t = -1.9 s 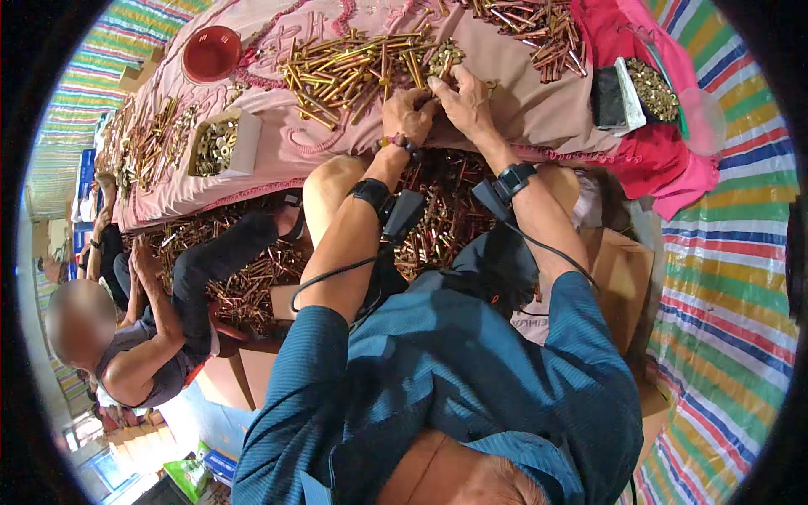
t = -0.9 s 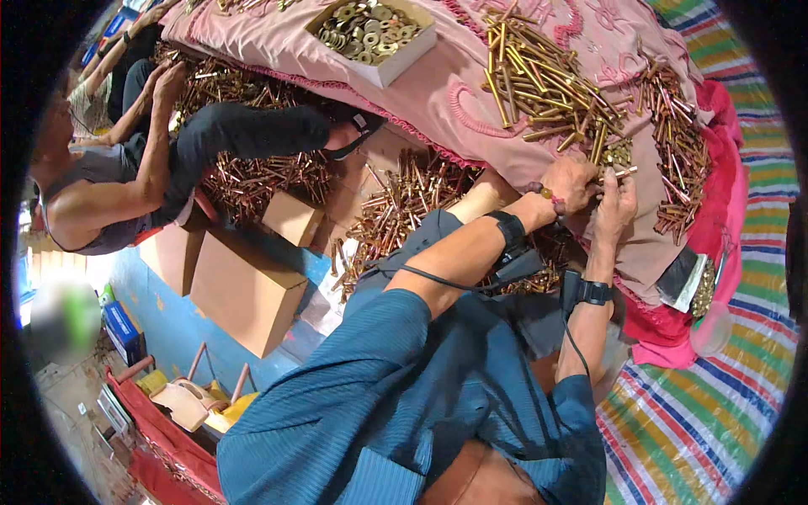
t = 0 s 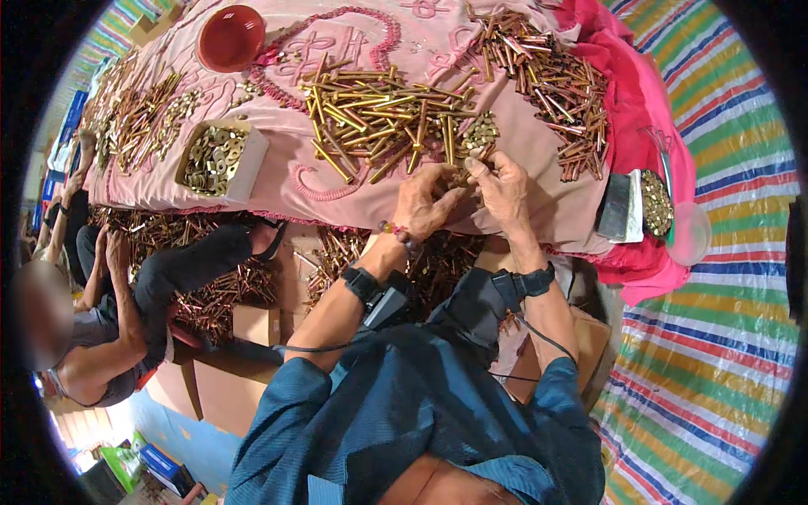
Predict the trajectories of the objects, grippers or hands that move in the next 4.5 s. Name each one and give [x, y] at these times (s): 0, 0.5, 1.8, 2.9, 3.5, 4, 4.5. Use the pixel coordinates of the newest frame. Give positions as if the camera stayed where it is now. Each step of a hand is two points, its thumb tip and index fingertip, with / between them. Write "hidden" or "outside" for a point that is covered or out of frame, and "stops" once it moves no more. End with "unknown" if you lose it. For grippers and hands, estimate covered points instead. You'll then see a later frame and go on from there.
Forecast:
gold anchor bolt: [454, 184] [420, 170] [430, 165] [438, 169] [438, 167] [436, 171] [438, 177]
left hand: [461, 190]/[455, 173] [417, 171]/[420, 165] [439, 177]/[438, 175] [442, 188]/[443, 172] [433, 200]/[440, 173] stops
right hand: [473, 159]/[474, 164] [457, 167]/[462, 164] [485, 153]/[490, 150] [445, 166]/[437, 152] [441, 166]/[442, 153] [436, 171]/[444, 148] [435, 171]/[446, 162]

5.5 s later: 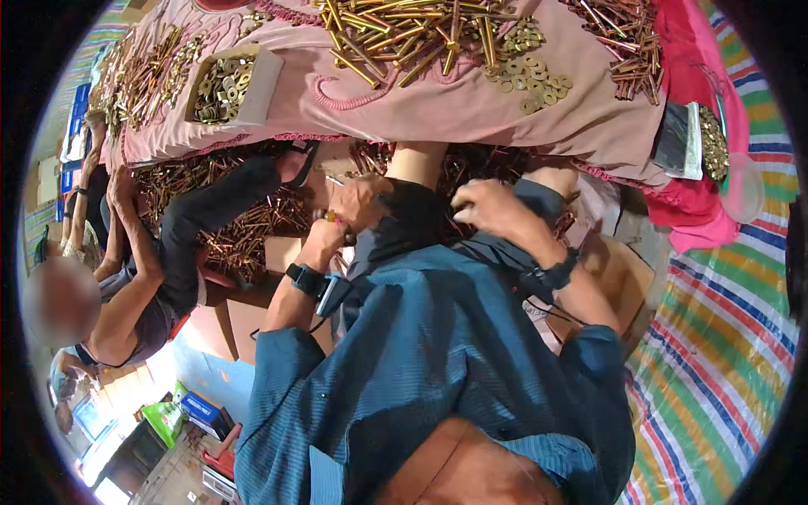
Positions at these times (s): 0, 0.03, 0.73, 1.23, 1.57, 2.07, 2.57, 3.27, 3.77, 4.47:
left hand: [379, 200]/[376, 192] [372, 208]/[368, 201] [408, 145]/[406, 132] [395, 155]/[387, 149] [397, 143]/[390, 145] [408, 145]/[401, 144] [411, 151]/[406, 145] [393, 141]/[400, 135] [437, 87]/[438, 83] [413, 14]/[411, 10]
right hand: [464, 213]/[462, 198] [455, 218]/[450, 203] [466, 137]/[475, 132] [470, 164]/[481, 155] [536, 209]/[544, 193] [558, 194]/[561, 190] [546, 209]/[549, 202] [552, 170]/[558, 167] [543, 245]/[547, 247] [564, 138]/[560, 146]

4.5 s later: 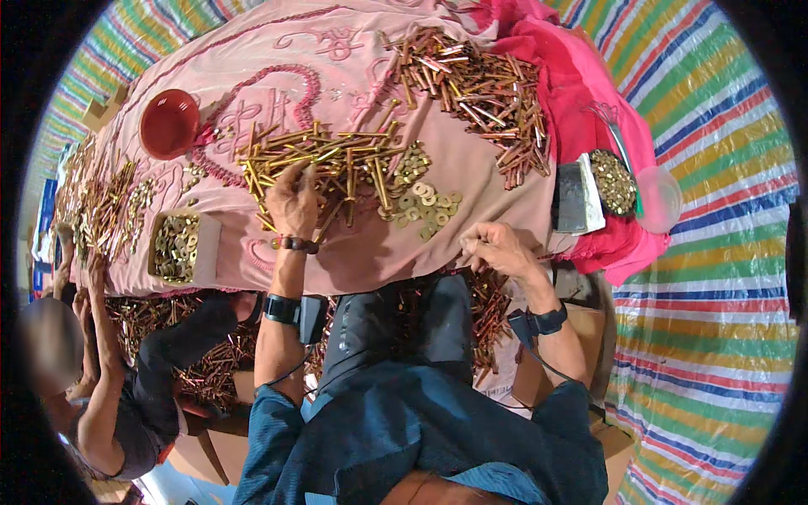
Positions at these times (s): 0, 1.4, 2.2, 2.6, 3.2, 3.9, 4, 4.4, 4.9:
gold anchor bolt: hidden [372, 209] [384, 208] [381, 209] [384, 208] [385, 211] [386, 211] [390, 209] [380, 210]
copper-coloured metal sleeve: hidden [473, 168] [411, 175] [444, 177] [439, 176] [399, 192] [401, 194] [401, 179] [374, 196]
left hand: [311, 167]/[310, 160] [382, 222]/[375, 224] [388, 222]/[385, 217] [389, 223]/[384, 219] [389, 223]/[385, 215] [390, 227]/[388, 214] [391, 227]/[388, 213] [389, 226]/[390, 214] [386, 226]/[372, 198]
right hand: [462, 245]/[462, 251] [471, 173]/[478, 165] [413, 162]/[409, 167] [438, 176]/[442, 169] [429, 179]/[431, 183] [385, 198]/[391, 207] [382, 198]/[391, 208] [421, 142]/[395, 147] [365, 206]/[370, 193]

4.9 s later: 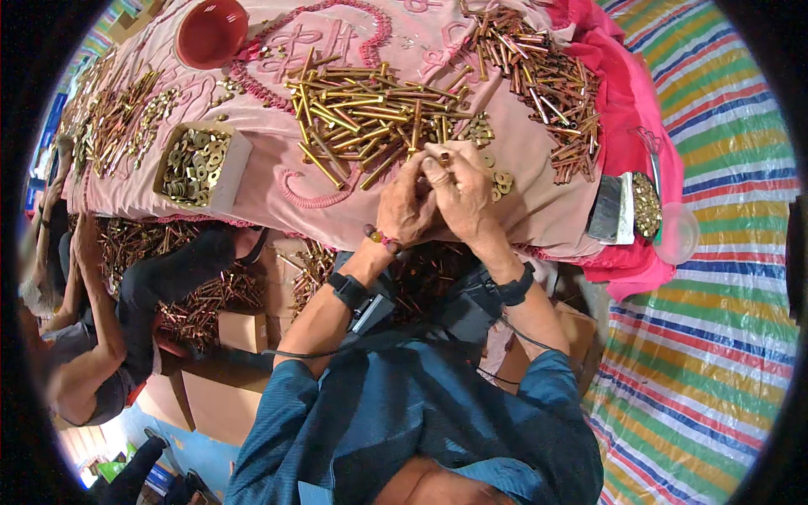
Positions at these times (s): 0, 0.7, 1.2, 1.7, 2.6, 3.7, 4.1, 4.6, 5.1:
left hand: [435, 188]/[428, 155] [429, 184]/[426, 165] [430, 177]/[429, 165] [428, 180]/[427, 170] [433, 188]/[434, 172] stops
right hand: [428, 161]/[432, 150] [548, 179]/[551, 176] [485, 146]/[485, 139] [493, 146]/[494, 140] [447, 170]/[437, 154] [437, 167]/[443, 156] [439, 169]/[438, 155] [432, 171]/[446, 165] [439, 169]/[443, 164]

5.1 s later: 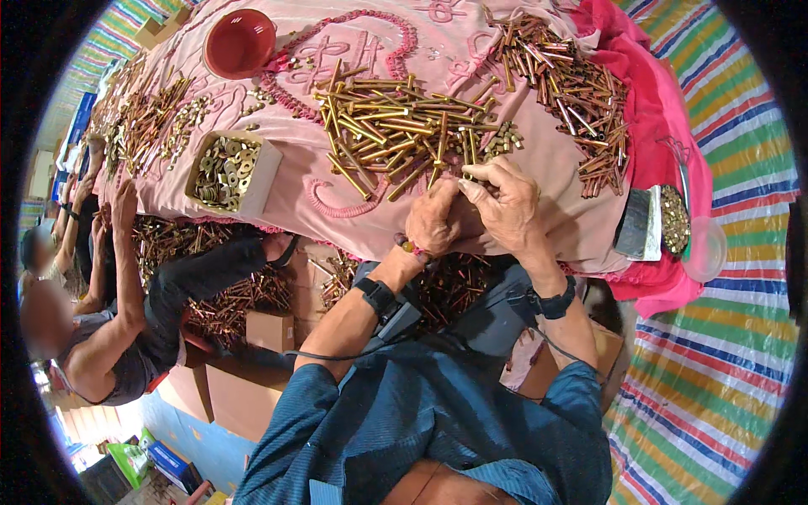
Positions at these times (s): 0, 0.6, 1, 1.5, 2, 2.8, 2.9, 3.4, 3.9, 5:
right hand: [465, 182]/[469, 177] [460, 182]/[470, 169] [461, 181]/[478, 178] [471, 186]/[470, 175] [457, 183]/[470, 169] [455, 187]/[450, 175] [458, 188]/[449, 176] [457, 188]/[461, 174] [472, 192]/[471, 181] [463, 200]/[479, 182]

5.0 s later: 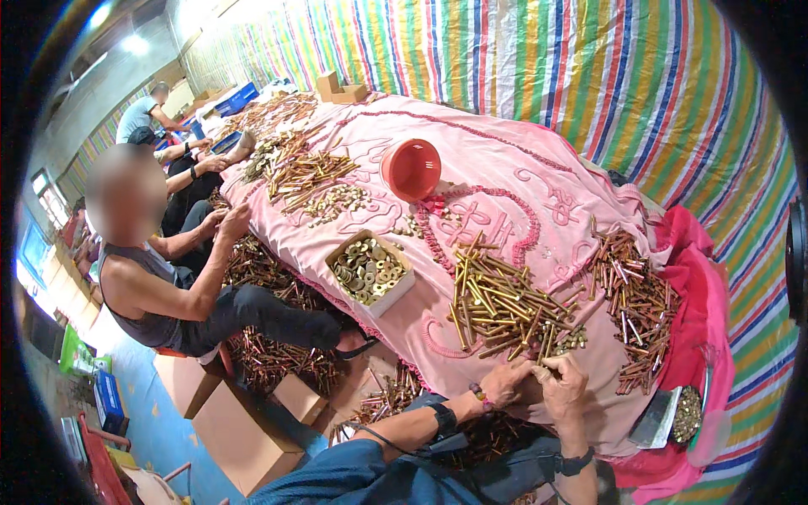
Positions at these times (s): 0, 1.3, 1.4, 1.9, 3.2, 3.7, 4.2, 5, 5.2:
gold anchor bolt with sleeve: hidden hidden hidden hidden [531, 365] [515, 357] [525, 362] [530, 354] [525, 352]
left hand: [519, 388]/[536, 365] [527, 394]/[526, 384] [526, 396]/[525, 387] [528, 407]/[525, 393] [532, 371]/[537, 361] [523, 363]/[522, 365] [526, 370]/[524, 366] stops
right hand: [530, 373]/[545, 363] [580, 330]/[582, 334] [584, 326]/[587, 328] [580, 294]/[588, 293] [540, 384]/[535, 371] [589, 339]/[588, 336] [570, 365]/[575, 358] [567, 359]/[577, 349] [571, 355]/[571, 350]

